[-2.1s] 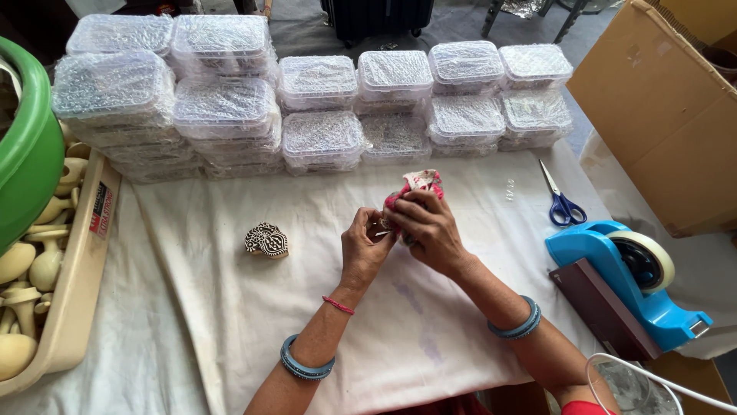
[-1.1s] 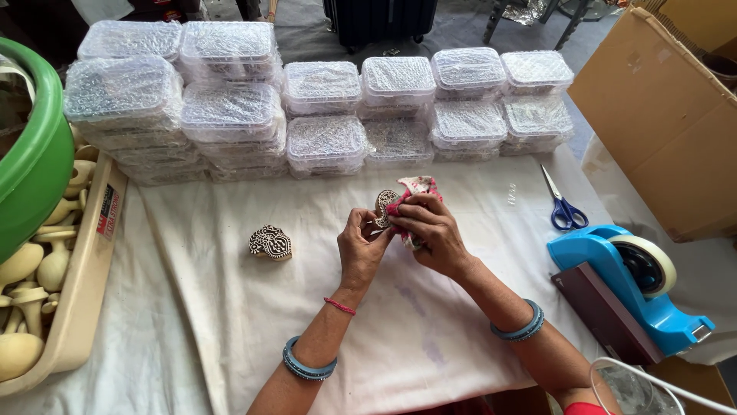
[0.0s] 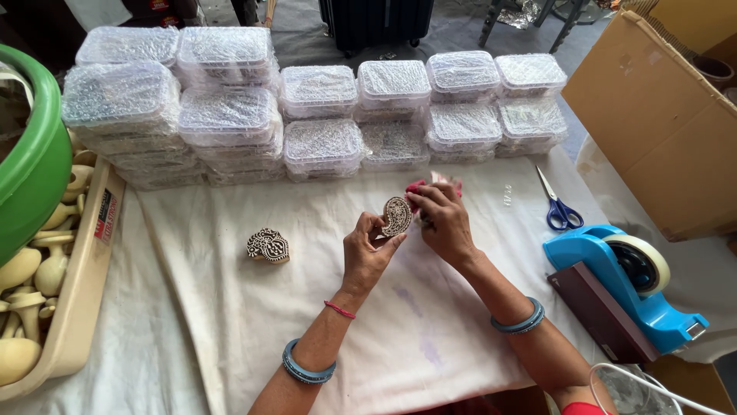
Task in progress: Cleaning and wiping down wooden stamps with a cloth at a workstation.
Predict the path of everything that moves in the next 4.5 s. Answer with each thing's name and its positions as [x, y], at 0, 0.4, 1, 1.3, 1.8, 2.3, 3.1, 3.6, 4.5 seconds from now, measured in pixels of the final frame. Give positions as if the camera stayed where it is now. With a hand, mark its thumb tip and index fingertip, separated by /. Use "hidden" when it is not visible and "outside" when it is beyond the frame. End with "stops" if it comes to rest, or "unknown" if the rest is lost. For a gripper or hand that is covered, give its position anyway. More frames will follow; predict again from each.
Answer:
small paisley wooden stamp: [396, 216] [388, 214] [392, 219] [379, 231] [385, 224] [384, 232] [358, 231] [382, 246] [376, 243]
red patterned cloth: [432, 194] [411, 232] [410, 230] [404, 206] [410, 240] [407, 243] [385, 243] [397, 238] [400, 220]
left hand: [404, 235]/[384, 227] [400, 228]/[383, 224] [397, 227]/[393, 232] [367, 217]/[376, 223] [365, 213]/[385, 232] [367, 217]/[387, 220] [336, 211]/[364, 236] [363, 216]/[385, 251] [365, 216]/[386, 224]
right hand: [425, 212]/[410, 192] [407, 216]/[399, 196] [405, 215]/[402, 197] [398, 247]/[378, 217] [399, 220]/[394, 208] [402, 227]/[399, 216] [381, 271]/[371, 247] [398, 241]/[395, 219] [384, 261]/[373, 235]

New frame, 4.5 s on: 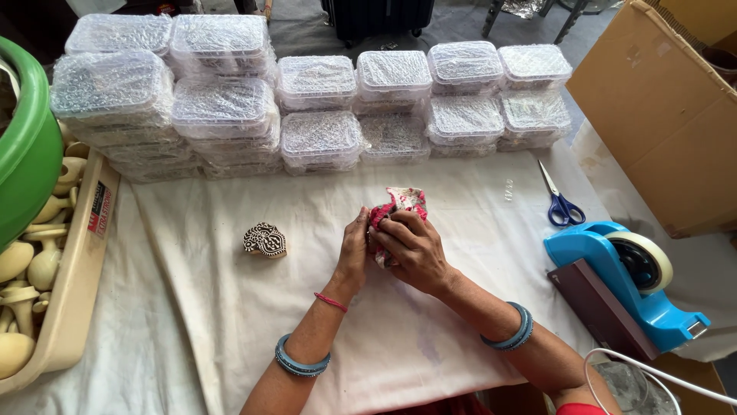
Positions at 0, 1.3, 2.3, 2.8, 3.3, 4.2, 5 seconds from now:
small paisley wooden stamp: [374, 236] [392, 256] [381, 249] [376, 245] [373, 231] stops
red patterned cloth: [398, 213] [405, 241] [399, 245] [398, 242] [388, 234] [386, 236] [385, 248]
left hand: [363, 209]/[385, 217] [384, 217]/[385, 240] [361, 212]/[385, 227] [355, 214]/[384, 229] [357, 210]/[381, 210] [344, 211]/[376, 213] [350, 209]/[383, 215]
right hand: [382, 254]/[371, 228] [401, 226]/[398, 215] [392, 237]/[385, 222] [392, 243]/[386, 221] [380, 257]/[376, 219] [380, 262]/[369, 239] [380, 250]/[374, 226]

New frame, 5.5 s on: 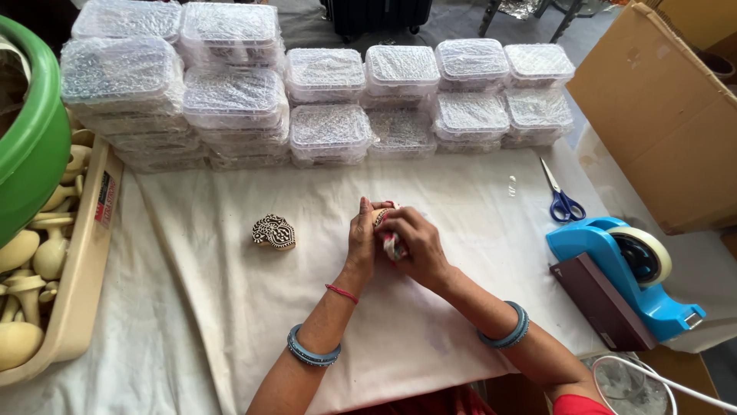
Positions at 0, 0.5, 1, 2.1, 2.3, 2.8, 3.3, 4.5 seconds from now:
small paisley wooden stamp: [379, 221] [382, 222] [377, 219] [382, 212] [379, 218] [387, 215] [402, 202] [391, 206]
red patterned cloth: [393, 241] [395, 241] [415, 221] [421, 220] [413, 226] [404, 230] [425, 221] [411, 223]
left hand: [361, 197]/[392, 206] [364, 199]/[395, 209] [351, 196]/[384, 201] [359, 196]/[391, 202] [365, 201]/[386, 206] [373, 204]/[383, 189] [387, 207]/[388, 206] [376, 203]/[389, 213]
right hand: [389, 243]/[383, 224] [392, 243]/[387, 224] [414, 211]/[413, 201] [422, 199]/[424, 194] [410, 211]/[411, 205] [392, 237]/[395, 204] [421, 201]/[419, 190] [404, 225]/[405, 194]

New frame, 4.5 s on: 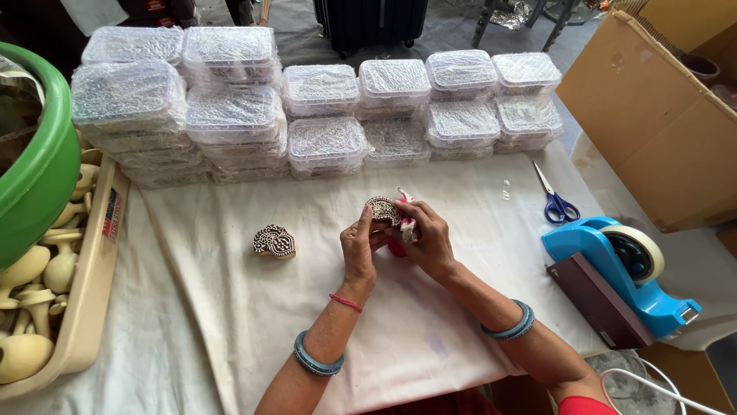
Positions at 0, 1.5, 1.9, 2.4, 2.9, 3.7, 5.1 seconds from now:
small paisley wooden stamp: [383, 212] [386, 211] [368, 232] [378, 237] [388, 241] [344, 253] [416, 237]
larger dark carved wooden stamp: [274, 242] [274, 242] [274, 242] [274, 242] [278, 250] [291, 239] [399, 217]
red patterned cloth: [403, 228] [405, 231] [494, 223] [508, 223] stops
left hand: [369, 210]/[383, 219] [388, 219]/[376, 201] [369, 244]/[358, 224] [376, 250]/[366, 229] [268, 274]/[272, 227] [307, 239]/[279, 230] [412, 234]/[387, 205]
right hand: [397, 230]/[397, 199] [397, 236]/[402, 218] [471, 216]/[488, 200] [398, 261]/[397, 204] [388, 262]/[388, 218] [349, 273]/[341, 230] [446, 219]/[449, 192]

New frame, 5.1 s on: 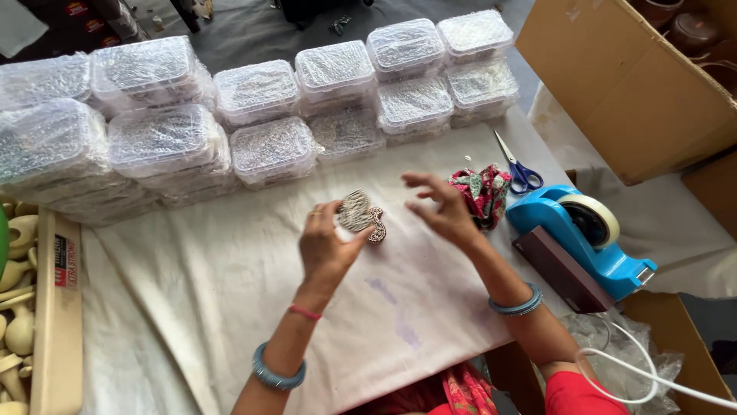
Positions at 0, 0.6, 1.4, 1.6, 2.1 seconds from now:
small paisley wooden stamp: [377, 231] [373, 232] [395, 212] stops
larger dark carved wooden stamp: [356, 212] [407, 213] [419, 205] stops
left hand: [372, 227]/[341, 201] [400, 250]/[373, 203] [396, 231]/[390, 191] [397, 234]/[386, 190] outside/[483, 414]
right hand: [406, 205]/[406, 176] [417, 205]/[420, 179] [422, 228]/[407, 178] [422, 222]/[412, 173] [431, 181]/[433, 167]

